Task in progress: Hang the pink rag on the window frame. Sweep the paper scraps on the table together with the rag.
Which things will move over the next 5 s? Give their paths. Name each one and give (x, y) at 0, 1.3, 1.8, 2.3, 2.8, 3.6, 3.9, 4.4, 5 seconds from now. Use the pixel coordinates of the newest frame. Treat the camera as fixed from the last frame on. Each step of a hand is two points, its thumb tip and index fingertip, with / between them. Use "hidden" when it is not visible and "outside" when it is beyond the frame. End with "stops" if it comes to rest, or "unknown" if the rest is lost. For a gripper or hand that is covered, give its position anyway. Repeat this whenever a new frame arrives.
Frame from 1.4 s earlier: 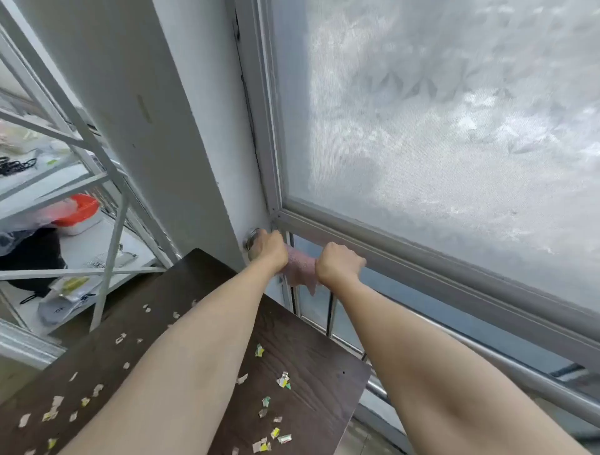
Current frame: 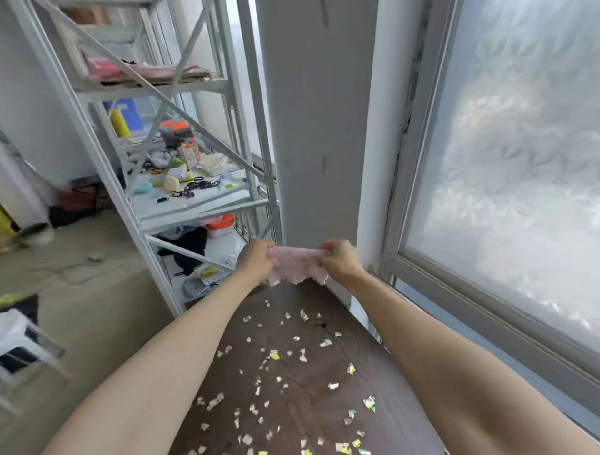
pink rag: (297, 264) (233, 285) (234, 296) (262, 324) (304, 305) (277, 322) (268, 317) (270, 295) (241, 361)
colorful paper scraps: (286, 389) (286, 389) (286, 389) (286, 389) (286, 389) (259, 358) (249, 356) (240, 359) (237, 386)
left hand: (268, 261)/(273, 265) (232, 286)/(243, 275) (228, 308)/(223, 294) (255, 330)/(254, 323) (251, 345)/(249, 338) (250, 352)/(252, 342) (247, 356)/(248, 346) (223, 363)/(230, 356) (217, 367)/(224, 360)
right hand: (325, 261)/(321, 258) (235, 257)/(226, 279) (239, 289)/(239, 290) (263, 316)/(262, 321) (304, 298)/(307, 300) (290, 327)/(284, 322) (270, 318)/(273, 319) (270, 295)/(272, 299) (252, 355)/(251, 359)

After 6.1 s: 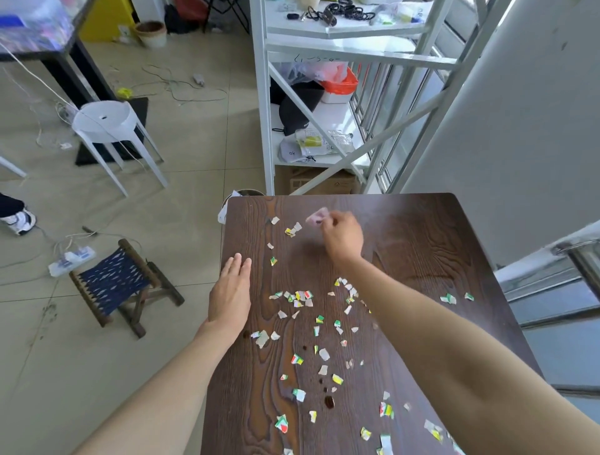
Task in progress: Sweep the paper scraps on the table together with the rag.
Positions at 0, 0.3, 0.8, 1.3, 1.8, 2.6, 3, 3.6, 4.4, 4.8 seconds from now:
pink rag: (319, 218) (309, 207) (270, 296) (324, 278) (331, 300) (409, 278) (354, 331) (471, 290) (381, 329) (477, 368)
colorful paper scraps: (319, 324) (317, 326) (331, 337) (326, 348) (322, 344) (324, 346) (315, 350) (320, 350) (322, 339) (324, 339)
left hand: (235, 282)/(245, 251) (235, 288)/(245, 257) (242, 279)/(245, 258) (248, 282)/(251, 259) (273, 285)/(279, 263) (333, 288)/(341, 268) (333, 290)/(341, 270) (330, 291)/(337, 273) (325, 301)/(336, 283) (311, 306)/(320, 286)
right hand: (327, 214)/(321, 223) (316, 215)/(312, 209) (281, 284)/(274, 290) (338, 272)/(324, 274) (348, 298)/(337, 294) (422, 287)/(407, 277) (372, 339)/(358, 326) (479, 300)/(475, 293) (392, 340)/(383, 329) (496, 391)/(480, 366)

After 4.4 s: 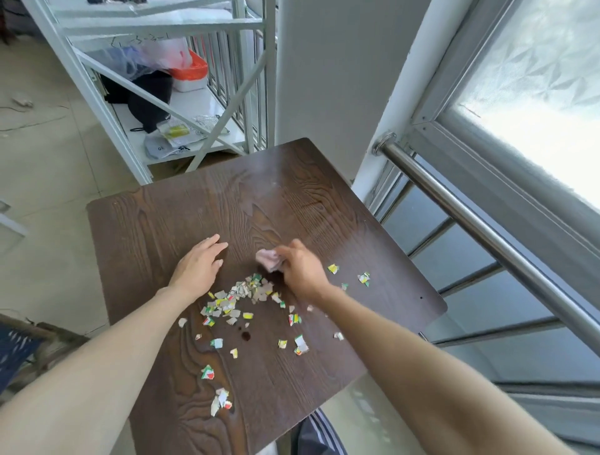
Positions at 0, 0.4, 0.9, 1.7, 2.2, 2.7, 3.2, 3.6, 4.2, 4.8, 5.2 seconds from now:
pink rag: (269, 259) (350, 257) (268, 288) (361, 292) (300, 286) (285, 269) (232, 294) (305, 317) (201, 304) (245, 352) (203, 379)
colorful paper scraps: (246, 302) (248, 306) (242, 309) (248, 309) (245, 314) (243, 311) (228, 327) (229, 327) (180, 323) stops
left hand: (218, 259)/(223, 240) (205, 268)/(210, 248) (206, 271)/(211, 251) (204, 271)/(211, 253) (204, 272)/(212, 254) (199, 271)/(211, 252) (147, 303)/(163, 285) (139, 333)/(145, 306) (139, 334)/(138, 300) (148, 365)/(142, 339) (149, 387)/(147, 362)
right hand: (280, 263)/(272, 258) (365, 266)/(353, 255) (285, 295)/(272, 282) (374, 307)/(366, 294) (311, 284)/(303, 279) (296, 277)/(289, 267) (249, 295)/(232, 290) (316, 336)/(306, 312) (215, 318)/(211, 298) (260, 360)/(255, 350) (214, 374)/(221, 359)

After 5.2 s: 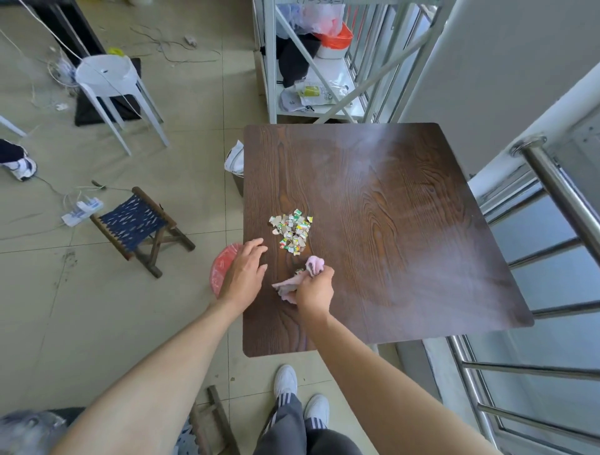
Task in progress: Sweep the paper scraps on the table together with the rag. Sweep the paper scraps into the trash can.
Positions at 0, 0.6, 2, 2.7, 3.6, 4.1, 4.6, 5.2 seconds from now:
pink rag: (300, 279) (289, 225) (286, 195) (251, 200) (217, 203) (204, 206) (220, 196) (255, 201)
colorful paper scraps: (292, 231) (282, 211) (267, 220) (249, 220) (230, 270) stops
left hand: (263, 266)/(265, 250) (265, 265)/(262, 248) (269, 272)/(261, 249) (273, 281)/(268, 257) unknown
right hand: (311, 277)/(315, 272) (303, 219)/(306, 218) (296, 197)/(289, 193) (263, 205)/(255, 194) (235, 211)/(221, 213) (227, 218)/(215, 209) (233, 203)/(230, 205) (262, 195)/(259, 202)

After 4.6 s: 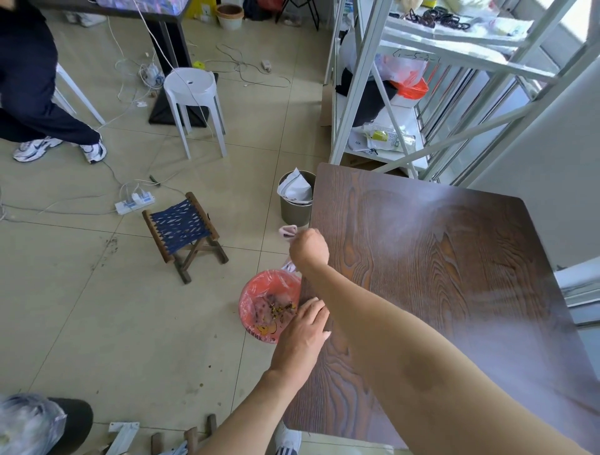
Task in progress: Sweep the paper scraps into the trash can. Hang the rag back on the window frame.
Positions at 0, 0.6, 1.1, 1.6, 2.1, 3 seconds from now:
pink rag: (289, 235) (327, 250) (413, 261) (588, 279) outside outside
left hand: (331, 343)/(331, 310) (333, 323)/(333, 301) (405, 247)/(423, 253) (556, 257)/(557, 261) outside outside
right hand: (301, 244)/(296, 244) (335, 245)/(332, 253) (421, 239)/(426, 258) outside outside outside

